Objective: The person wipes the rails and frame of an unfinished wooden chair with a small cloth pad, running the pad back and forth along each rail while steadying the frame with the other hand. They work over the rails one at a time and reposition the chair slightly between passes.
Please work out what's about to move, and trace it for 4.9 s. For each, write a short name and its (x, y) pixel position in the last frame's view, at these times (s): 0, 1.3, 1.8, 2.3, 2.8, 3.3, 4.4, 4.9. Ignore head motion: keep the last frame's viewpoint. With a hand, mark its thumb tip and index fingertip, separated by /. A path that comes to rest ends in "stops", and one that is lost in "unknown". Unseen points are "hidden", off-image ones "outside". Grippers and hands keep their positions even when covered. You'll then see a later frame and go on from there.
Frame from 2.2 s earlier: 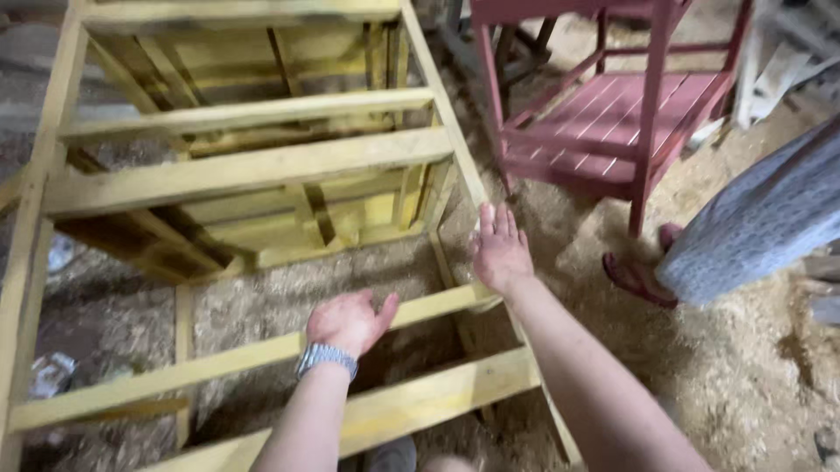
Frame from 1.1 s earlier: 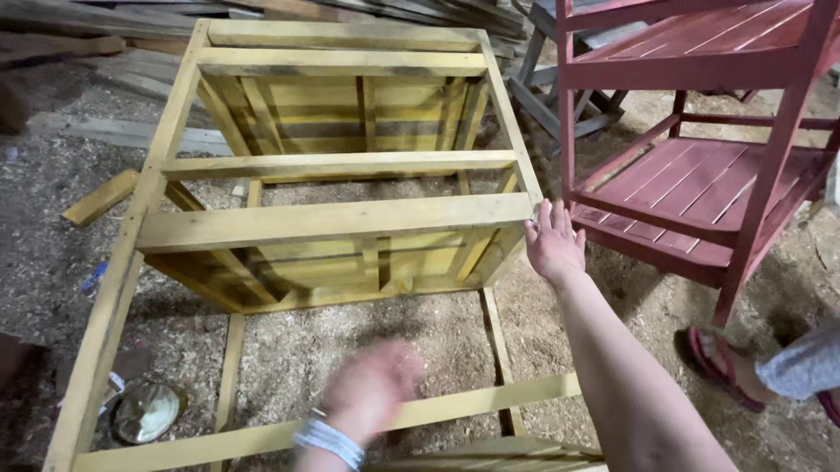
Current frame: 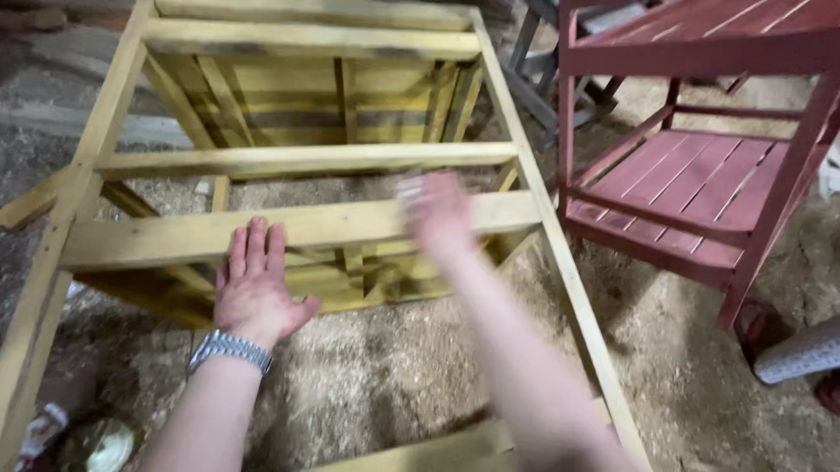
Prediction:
small pink-and-white sanding pad: (420, 197) (416, 206) (437, 215) (276, 239) (238, 208) (258, 218) (291, 208) (379, 201)
left hand: (315, 299)/(271, 223) (316, 301)/(272, 223) (329, 281)/(281, 227) (275, 231)/(275, 236) (281, 220)/(260, 198) (297, 238)/(268, 193) (289, 226)/(278, 209) (408, 211)/(402, 179)
right hand: (421, 207)/(422, 170) (372, 222)/(375, 182) (456, 216)/(439, 209) (420, 241)/(396, 243) (399, 240)/(407, 206) (400, 248)/(405, 210) (397, 249)/(403, 212) (533, 273)/(553, 248)

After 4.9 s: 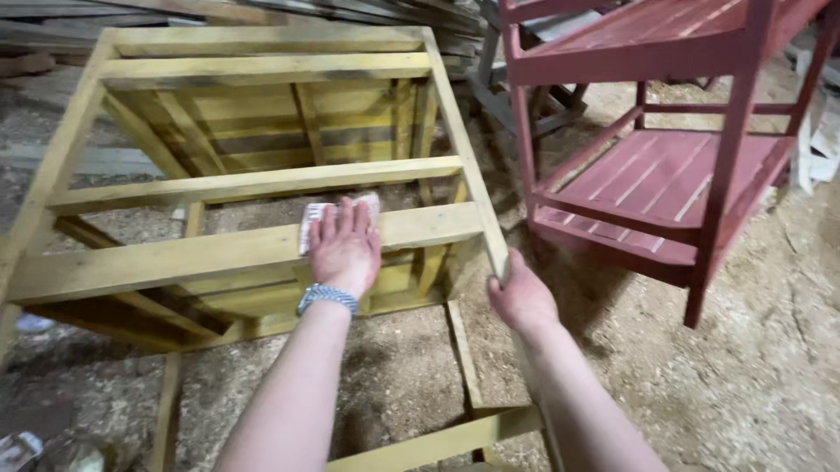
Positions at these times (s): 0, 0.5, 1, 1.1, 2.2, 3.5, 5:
small pink-and-white sanding pad: (339, 219) (430, 213) (434, 225) (435, 220) (468, 217) (36, 418) outside
left hand: (368, 227)/(361, 196) (464, 234)/(457, 203) (470, 240)/(462, 209) (470, 233)/(459, 205) (499, 242)/(495, 234) outside/(7, 418) outside
right hand: (493, 281)/(513, 255) (481, 282)/(503, 264) (479, 284)/(501, 266) (480, 284)/(501, 267) (480, 287)/(502, 266) (104, 447)/(143, 376) outside

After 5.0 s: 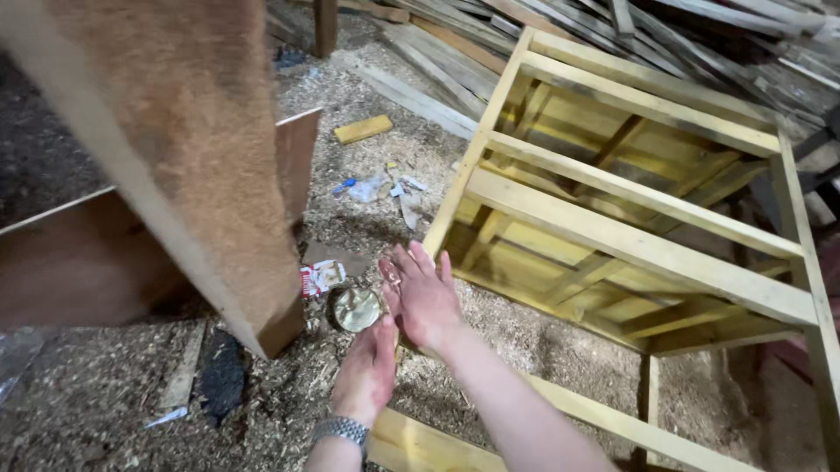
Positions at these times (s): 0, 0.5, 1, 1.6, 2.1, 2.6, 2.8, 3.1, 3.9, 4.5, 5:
small pink-and-white sanding pad: (400, 278) (423, 236) (440, 202) (446, 187) (420, 245) (406, 254) (425, 218) (419, 224) (560, 389) (577, 471) (450, 400)
left hand: (389, 321)/(383, 319) (395, 334)/(387, 312) (396, 334)/(384, 312) (397, 335)/(381, 316) (399, 334)/(388, 320) (399, 332)/(384, 311) (395, 333)/(388, 323) (356, 309)/(371, 316) (523, 383)/(527, 380) outside (464, 436)/(455, 394)
right hand: (396, 270)/(391, 250) (408, 242)/(413, 216) (429, 207)/(430, 183) (430, 197)/(432, 171) (416, 243)/(414, 232) (404, 260)/(404, 229) (416, 229)/(419, 203) (414, 240)/(418, 212) (609, 387)/(562, 366) outside/(607, 466) outside

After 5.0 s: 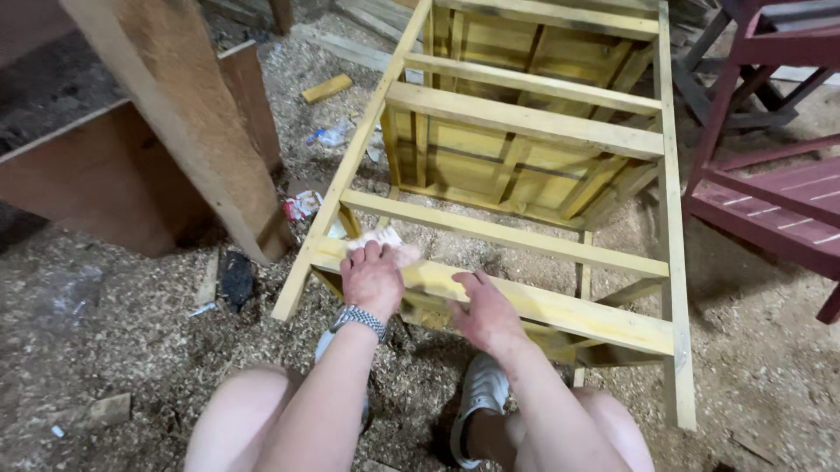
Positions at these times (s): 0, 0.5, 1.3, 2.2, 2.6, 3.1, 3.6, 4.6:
small pink-and-white sanding pad: (383, 248) (376, 253) (352, 254) (410, 273) (387, 269) (426, 275) (482, 281) (429, 269)
left hand: (395, 269)/(388, 245) (405, 265)/(388, 239) (376, 275)/(366, 245) (437, 292)/(426, 269) (409, 286)/(405, 262) (453, 302)/(445, 280) (512, 307)/(499, 281) (456, 297)/(456, 268)
right hand: (452, 303)/(458, 276) (456, 303)/(461, 278) (474, 309)/(483, 277) (495, 301)/(509, 274) (506, 302)/(522, 278) (512, 288)/(527, 258) (527, 280)/(547, 255) (546, 284)/(563, 260)

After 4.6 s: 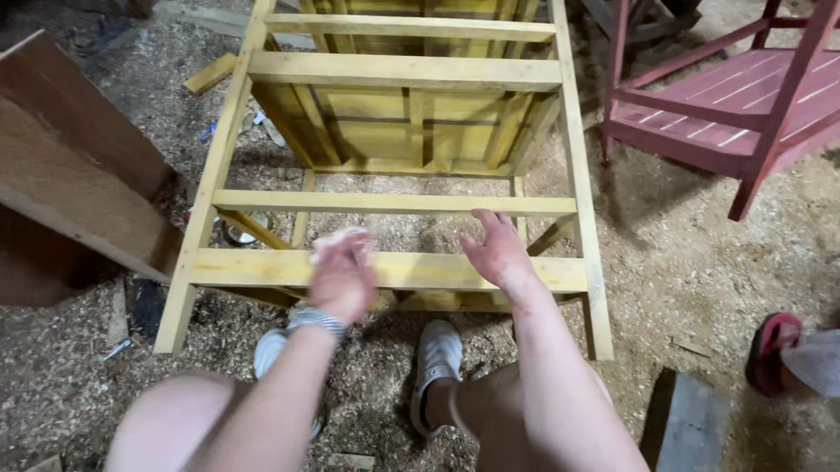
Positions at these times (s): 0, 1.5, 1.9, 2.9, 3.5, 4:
small pink-and-white sanding pad: (341, 248) (485, 231) (390, 255) (583, 265) (574, 256) (551, 257)
left hand: (375, 271)/(372, 240) (344, 250)/(331, 231) (331, 256)/(326, 249) (360, 274)/(330, 240) stops
right hand: (460, 238)/(475, 209) (482, 243)/(478, 221) (353, 270)/(366, 242) (542, 259)/(564, 242) (544, 253)/(562, 240) (526, 275)/(535, 250)

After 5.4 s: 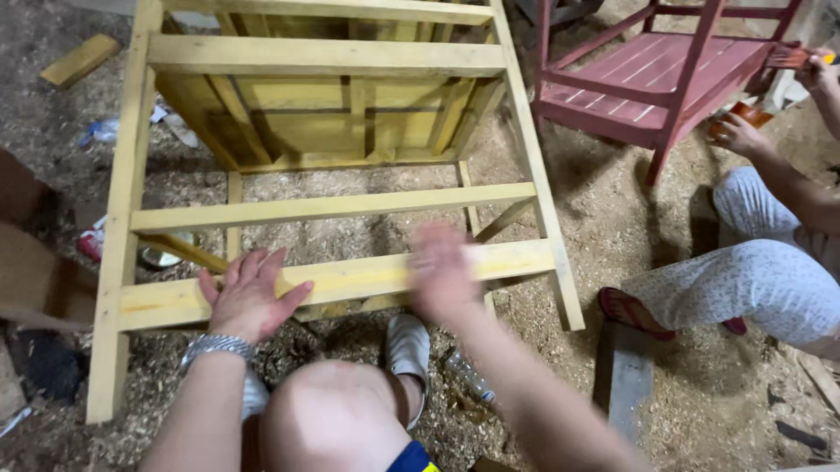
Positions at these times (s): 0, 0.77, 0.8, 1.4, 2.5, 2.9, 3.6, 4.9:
small pink-and-white sanding pad: (436, 252) (416, 257) (418, 254) (467, 251) (436, 246) (453, 237) (276, 268) (255, 259)
left hand: (309, 287)/(280, 251) (312, 291)/(271, 249) (313, 292)/(272, 249) (313, 298)/(271, 251) (323, 292)/(284, 250) (173, 288)/(97, 285) (128, 292)/(147, 300) (127, 292)/(143, 306)
right hand: (416, 260)/(419, 226) (389, 274)/(392, 232) (402, 275)/(399, 232) (448, 262)/(449, 227) (407, 270)/(415, 229) (435, 270)/(421, 230) (263, 319)/(243, 276) (234, 304)/(217, 261)

